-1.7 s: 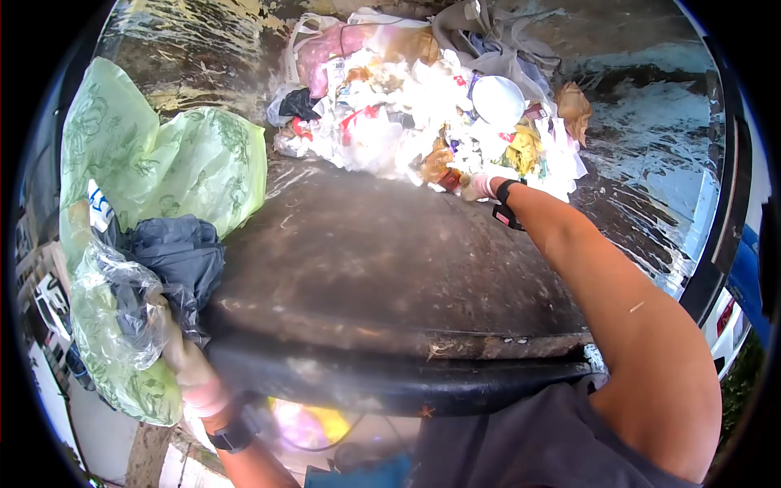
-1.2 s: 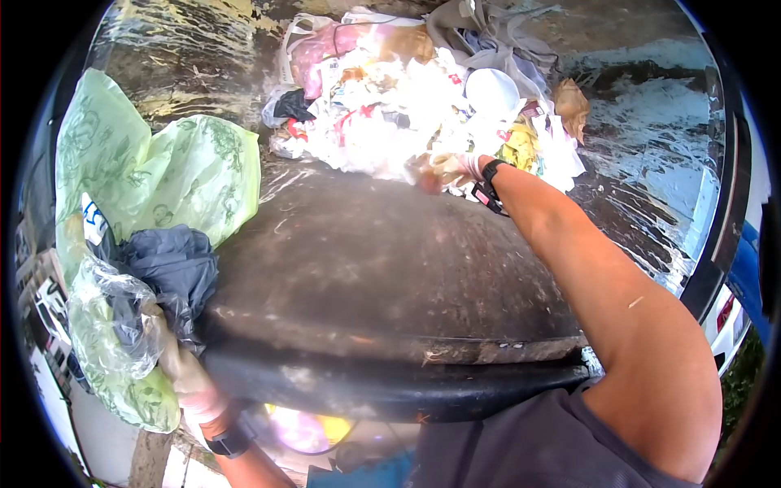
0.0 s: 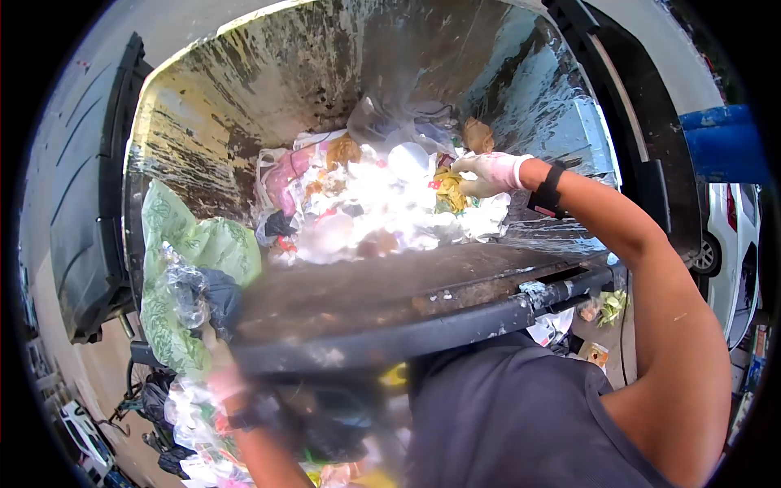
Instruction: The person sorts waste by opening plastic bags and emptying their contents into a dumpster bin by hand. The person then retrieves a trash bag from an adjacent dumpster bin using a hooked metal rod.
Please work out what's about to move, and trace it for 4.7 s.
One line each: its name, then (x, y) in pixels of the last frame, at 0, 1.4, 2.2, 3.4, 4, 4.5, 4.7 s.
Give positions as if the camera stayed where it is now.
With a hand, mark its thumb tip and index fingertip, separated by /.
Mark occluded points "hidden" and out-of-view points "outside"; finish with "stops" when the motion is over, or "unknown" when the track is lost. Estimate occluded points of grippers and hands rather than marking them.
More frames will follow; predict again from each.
bunch of green, gray and clear plastic bags: (193, 278) (569, 244) (543, 384) hidden hidden hidden hidden
left hand: (207, 340)/(199, 320) (622, 353)/(628, 342) (630, 288)/(644, 258) (635, 305)/(652, 282) (404, 436)/(388, 429) (352, 443)/(350, 431) (295, 450)/(293, 434)
right hand: (468, 189)/(460, 173) (649, 358)/(654, 338) (535, 428)/(529, 438) (560, 375)/(558, 373) (558, 356)/(552, 346) (457, 365)/(449, 353) (454, 364)/(443, 352)

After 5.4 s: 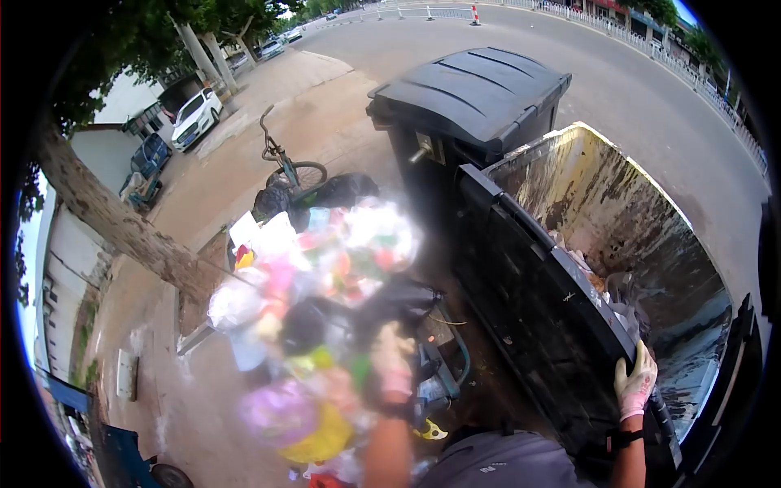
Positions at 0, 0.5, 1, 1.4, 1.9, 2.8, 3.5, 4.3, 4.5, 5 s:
hooked metal rod: (299, 305) (625, 235) (732, 385) hidden outside (658, 473) (671, 470) hidden hidden (714, 387)
filled black trash bag: (673, 455) (673, 455) (673, 455) (673, 455) (673, 455) (673, 455) (675, 443) (722, 430) hidden (695, 274)
left hand: (388, 327)/(396, 324) (569, 380)/(563, 386) (644, 451)/(641, 444) (674, 454)/(691, 433) (665, 445)/(683, 425) (671, 441)/(680, 423) (671, 441)/(681, 423) (672, 447)/(686, 424) (702, 433)/(715, 410) (727, 282)/(725, 252)
right hand: (627, 363)/(643, 341) (572, 368)/(561, 356) (662, 427)/(664, 409) unknown

